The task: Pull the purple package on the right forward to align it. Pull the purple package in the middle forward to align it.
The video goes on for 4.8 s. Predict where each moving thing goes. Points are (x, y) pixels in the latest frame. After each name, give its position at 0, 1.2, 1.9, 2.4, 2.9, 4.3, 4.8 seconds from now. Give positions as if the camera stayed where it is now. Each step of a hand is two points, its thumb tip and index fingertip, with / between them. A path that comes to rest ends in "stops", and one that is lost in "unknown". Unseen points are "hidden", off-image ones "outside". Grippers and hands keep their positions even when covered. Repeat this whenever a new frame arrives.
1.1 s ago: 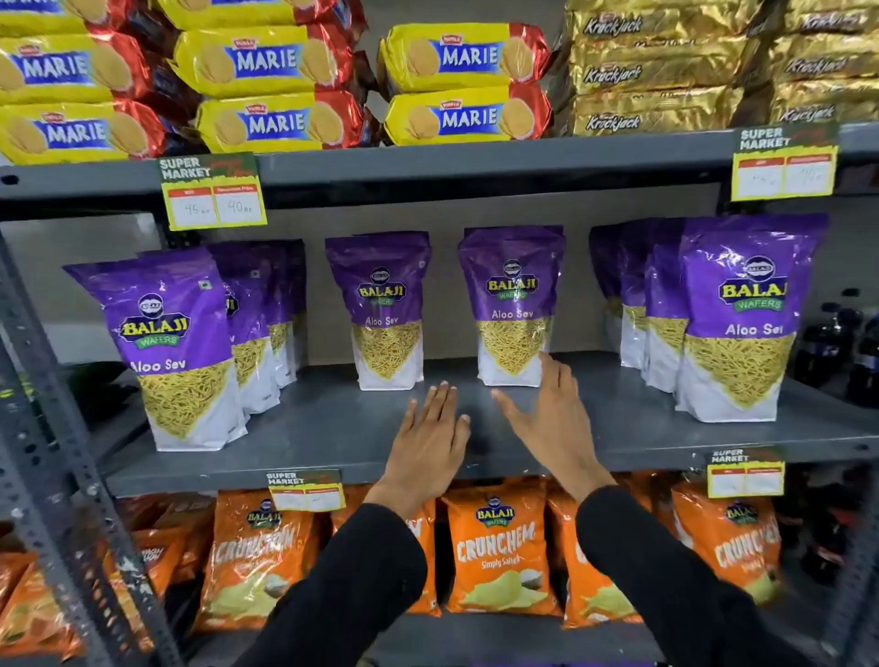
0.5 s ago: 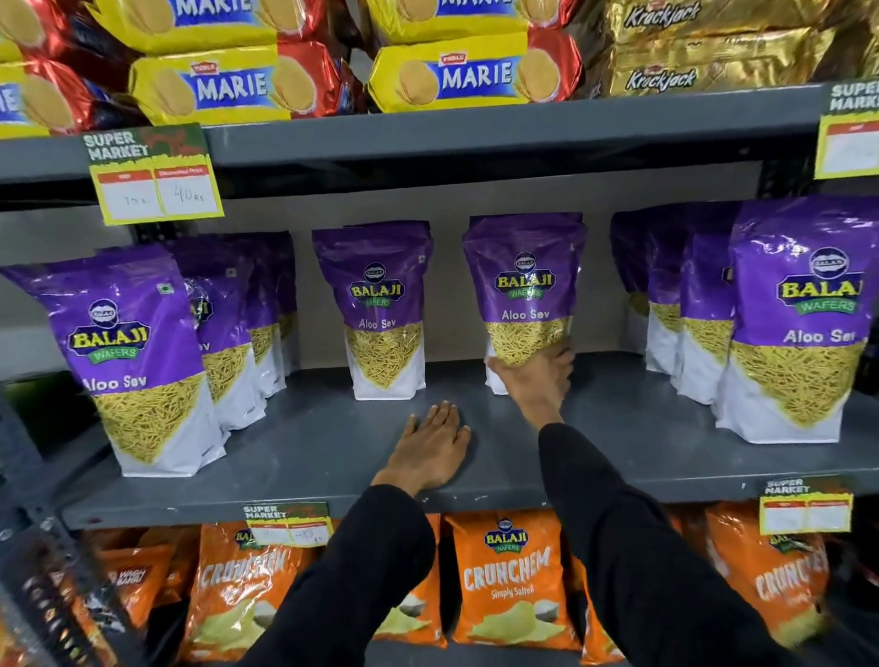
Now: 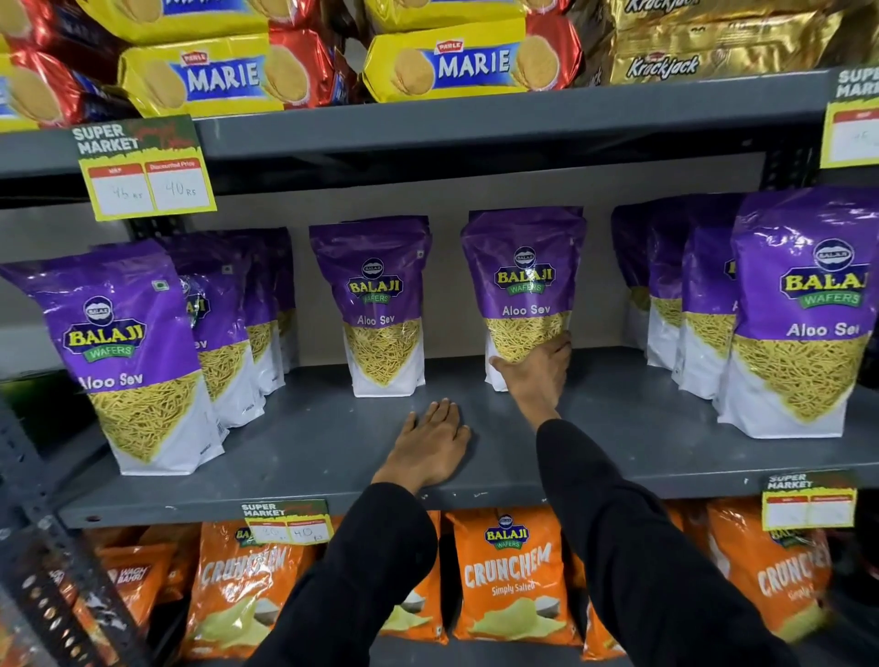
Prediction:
purple Balaji Aloo Sev pouch: (525, 301) (571, 329) (573, 330) (572, 330) (561, 328) stops
left hand: (465, 424)/(454, 401) (464, 426)/(456, 411) (467, 425)/(457, 408) (466, 426)/(457, 419) (466, 426)/(457, 415) (299, 434)/(305, 425) (300, 435)/(308, 413)
right hand: (490, 361)/(572, 340) (527, 407)/(630, 373) (529, 413)/(632, 382) (529, 414)/(630, 381) (520, 409)/(617, 376) (331, 367)/(420, 345) (339, 366)/(424, 344)

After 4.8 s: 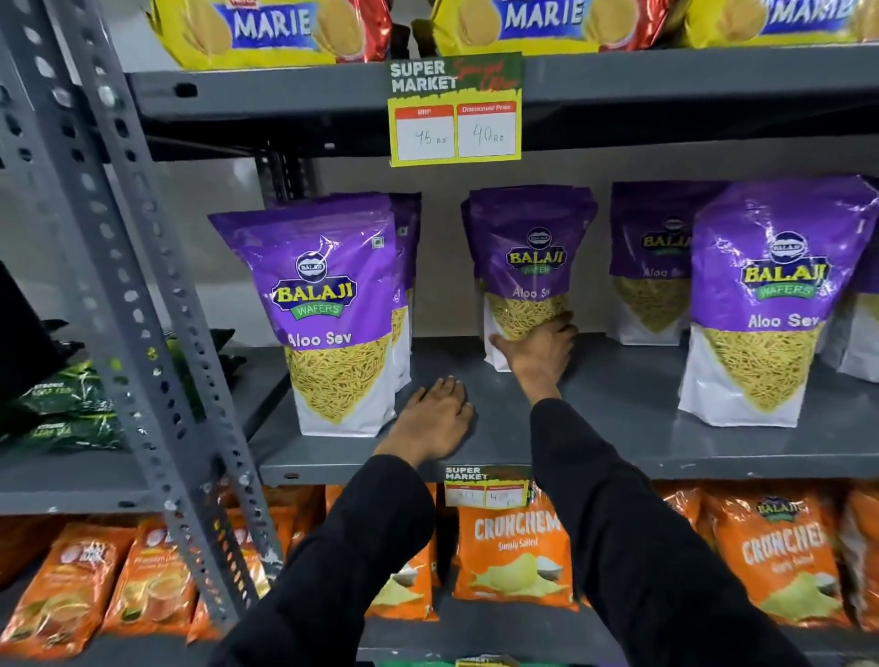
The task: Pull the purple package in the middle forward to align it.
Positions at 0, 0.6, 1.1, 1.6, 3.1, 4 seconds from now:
purple Balaji Aloo Sev pouch: (530, 281) (542, 298) (555, 324) (562, 331) (549, 315) (547, 316)
left hand: (467, 404)/(459, 383) (466, 404)/(458, 383) (467, 407)/(456, 393) (468, 413)/(460, 403) (465, 418)/(456, 397) (468, 417)/(457, 392)
right hand: (488, 337)/(573, 318) (491, 364)/(589, 339) (503, 405)/(606, 361) (512, 412)/(612, 368) (506, 399)/(587, 359) (508, 404)/(587, 357)

